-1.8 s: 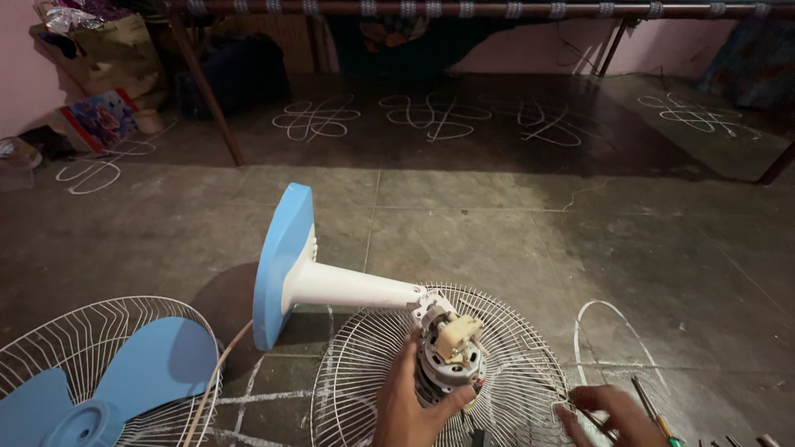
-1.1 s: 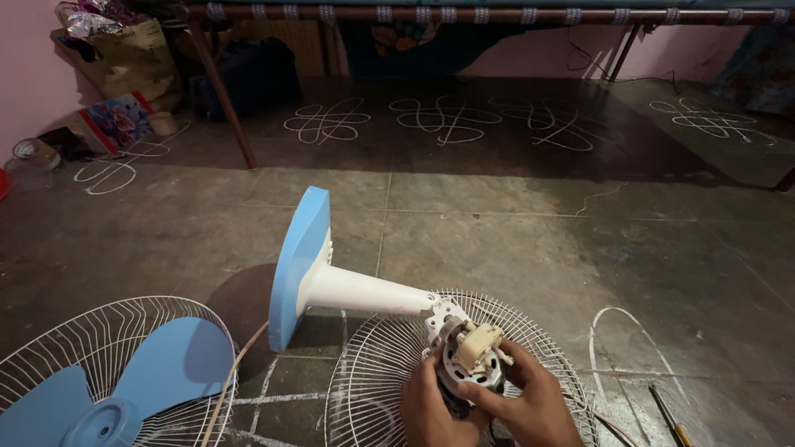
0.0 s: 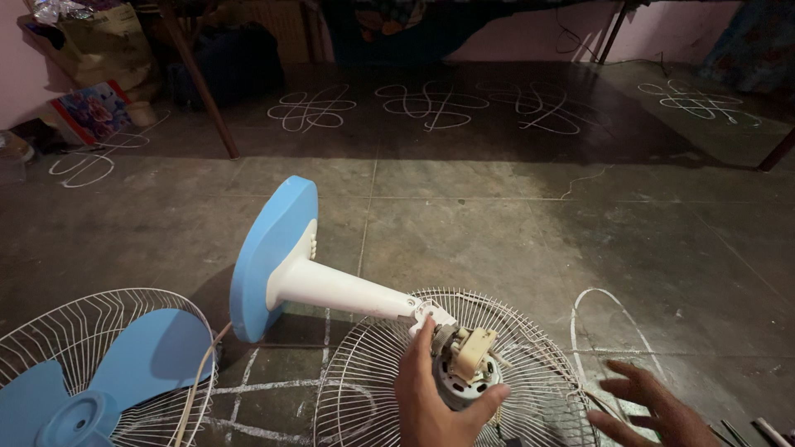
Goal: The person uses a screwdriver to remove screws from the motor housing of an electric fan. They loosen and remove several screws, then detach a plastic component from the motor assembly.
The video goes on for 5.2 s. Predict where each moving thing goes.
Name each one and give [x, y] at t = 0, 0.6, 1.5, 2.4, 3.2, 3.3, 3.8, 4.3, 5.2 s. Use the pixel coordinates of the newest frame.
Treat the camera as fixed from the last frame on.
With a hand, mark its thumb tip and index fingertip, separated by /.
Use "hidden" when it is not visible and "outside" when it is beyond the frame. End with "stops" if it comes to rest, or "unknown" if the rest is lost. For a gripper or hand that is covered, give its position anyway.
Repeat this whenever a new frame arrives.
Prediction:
blue and white table fan body with exposed motor and rear grille: [460, 358] [463, 357] [462, 358] [451, 338] [447, 336] [449, 339] [453, 339] [458, 344] [457, 348]
screwdriver with green and yellow handle: [655, 411] [655, 411] [662, 394] [584, 395] [568, 415] [570, 418] outside outside outside
left hand: [503, 389]/[426, 319] [486, 380]/[431, 317] [495, 405]/[426, 321] [476, 383]/[419, 330] [480, 391]/[405, 335] [482, 393]/[409, 335] [487, 401]/[419, 338] [499, 418]/[420, 348] [501, 422]/[417, 357]
right hand: [595, 407]/[614, 374] [654, 434]/[692, 419] [661, 439]/[677, 420] [596, 424]/[583, 417] [557, 421]/[564, 426] [559, 421]/[565, 429] [558, 431]/outside outside outside

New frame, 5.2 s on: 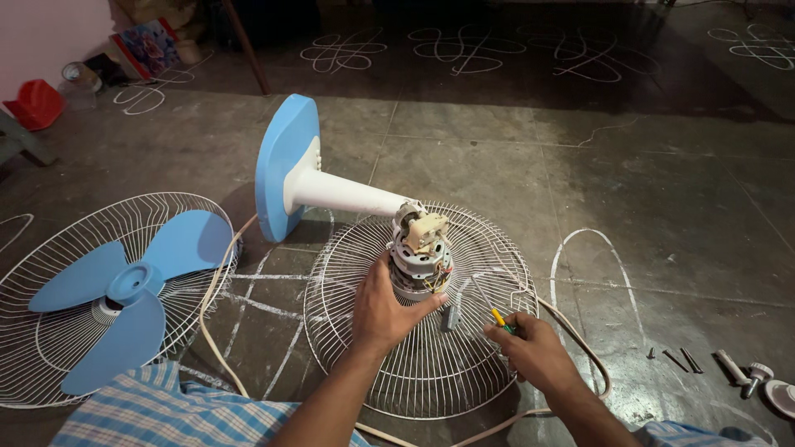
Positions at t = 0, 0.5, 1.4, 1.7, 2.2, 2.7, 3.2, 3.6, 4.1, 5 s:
screwdriver with green and yellow handle: [499, 318] [500, 319] [496, 298] [488, 294] [487, 275] [489, 274] [490, 274] [490, 272] [498, 262] [497, 266]
left hand: [445, 299]/[386, 248] [445, 298]/[388, 248] [449, 262]/[405, 211] [443, 250]/[418, 204] [441, 248]/[417, 206] [442, 250]/[417, 206] [443, 249]/[416, 206] [443, 250]/[417, 207] [437, 255]/[431, 219] [440, 252]/[434, 219]
right hand: [487, 328]/[497, 341] [486, 329]/[498, 339] [505, 307]/[500, 306] [498, 304]/[488, 304] [497, 279]/[486, 284] [500, 277]/[489, 283] [501, 276]/[490, 283] [500, 273]/[486, 284] [522, 260]/[494, 278] [516, 270]/[498, 280]

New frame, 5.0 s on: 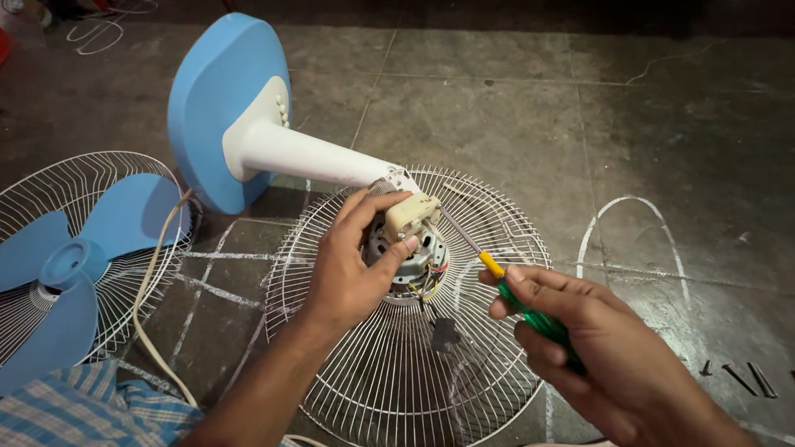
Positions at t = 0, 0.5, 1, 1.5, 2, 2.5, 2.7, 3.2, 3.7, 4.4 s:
left hand: [412, 244]/[405, 198] [411, 241]/[408, 191] [412, 241]/[410, 192] [418, 251]/[359, 166] [419, 251]/[381, 178] [418, 248]/[385, 178] [420, 246]/[387, 175] [422, 248]/[388, 177] [417, 246]/[384, 180] [416, 248]/[381, 180]
right hand: [518, 275]/[493, 284] [513, 272]/[493, 285] [480, 281]/[496, 261] [526, 298]/[510, 293] [515, 283]/[493, 272] [496, 288]/[494, 251] [499, 284]/[510, 262] [515, 275]/[494, 306] [491, 285]/[504, 276] [537, 290]/[519, 285]

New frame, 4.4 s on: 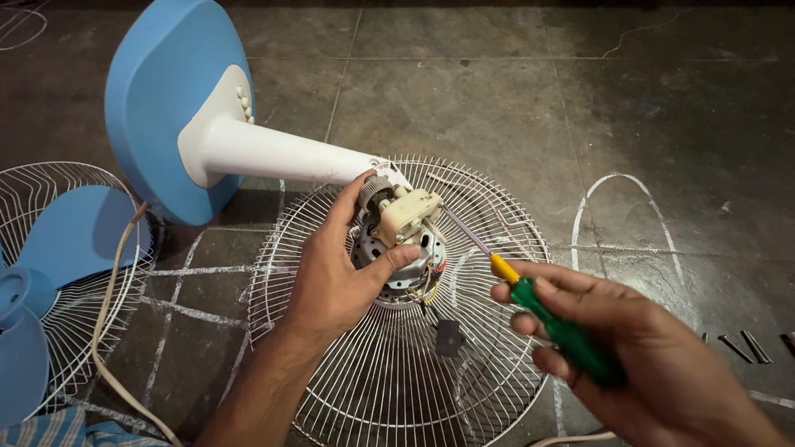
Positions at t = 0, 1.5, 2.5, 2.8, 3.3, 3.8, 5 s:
screwdriver with green and yellow handle: [504, 268] [507, 277] [509, 278] [514, 279] [520, 285] [515, 276] [515, 271]
right hand: [552, 287]/[529, 281] [549, 291]/[506, 284] [549, 289]/[501, 303] [544, 288]/[512, 297] [518, 316]/[535, 280] [541, 279]/[515, 289] [584, 272]/[544, 303]

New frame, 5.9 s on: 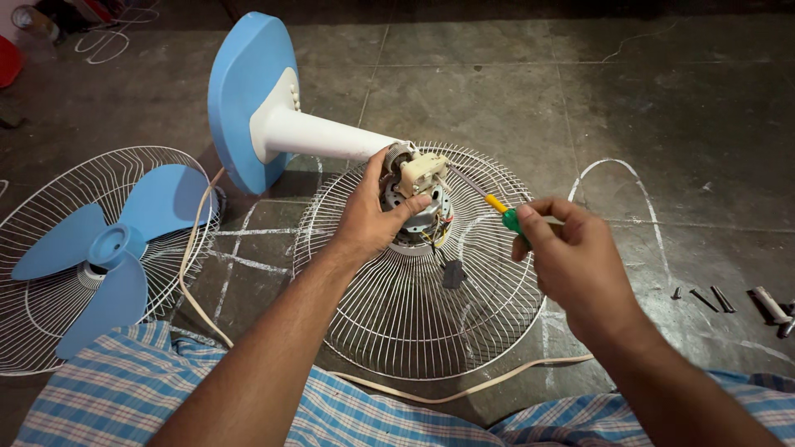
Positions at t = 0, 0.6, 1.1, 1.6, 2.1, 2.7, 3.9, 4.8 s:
left hand: [428, 200]/[393, 149] [429, 201]/[392, 148] [427, 200]/[393, 149] [425, 202]/[390, 149] [426, 200]/[392, 148] [426, 200]/[391, 150] [428, 201]/[389, 145] [442, 168]/[447, 157]
right hand: [522, 210]/[510, 219] [503, 228]/[512, 198] [534, 199]/[526, 224] [529, 213]/[520, 211] [516, 225]/[532, 206] [525, 214]/[524, 217] [519, 216]/[512, 212] [505, 224]/[518, 216]

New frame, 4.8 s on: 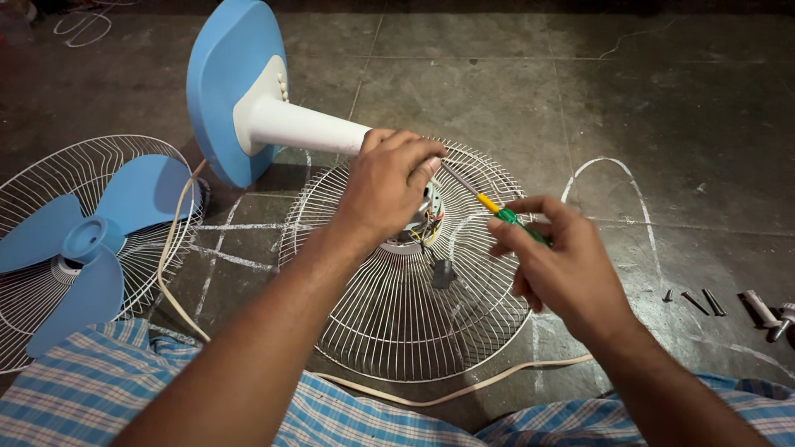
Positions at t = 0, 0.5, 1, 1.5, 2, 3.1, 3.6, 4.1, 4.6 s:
left hand: [437, 164]/[443, 152] [430, 161]/[426, 138] [429, 160]/[426, 141] [422, 155]/[425, 138] [418, 156]/[423, 141] [418, 155]/[423, 144] [431, 160]/[426, 146] [436, 161]/[429, 147] [440, 162]/[445, 154]
right hand: [502, 223]/[515, 215] [527, 216]/[509, 228] [494, 233]/[510, 210] [533, 216]/[516, 238] [493, 235]/[508, 208] [496, 231]/[508, 210] [518, 210]/[498, 227] [485, 237]/[500, 219] [486, 239]/[501, 222]

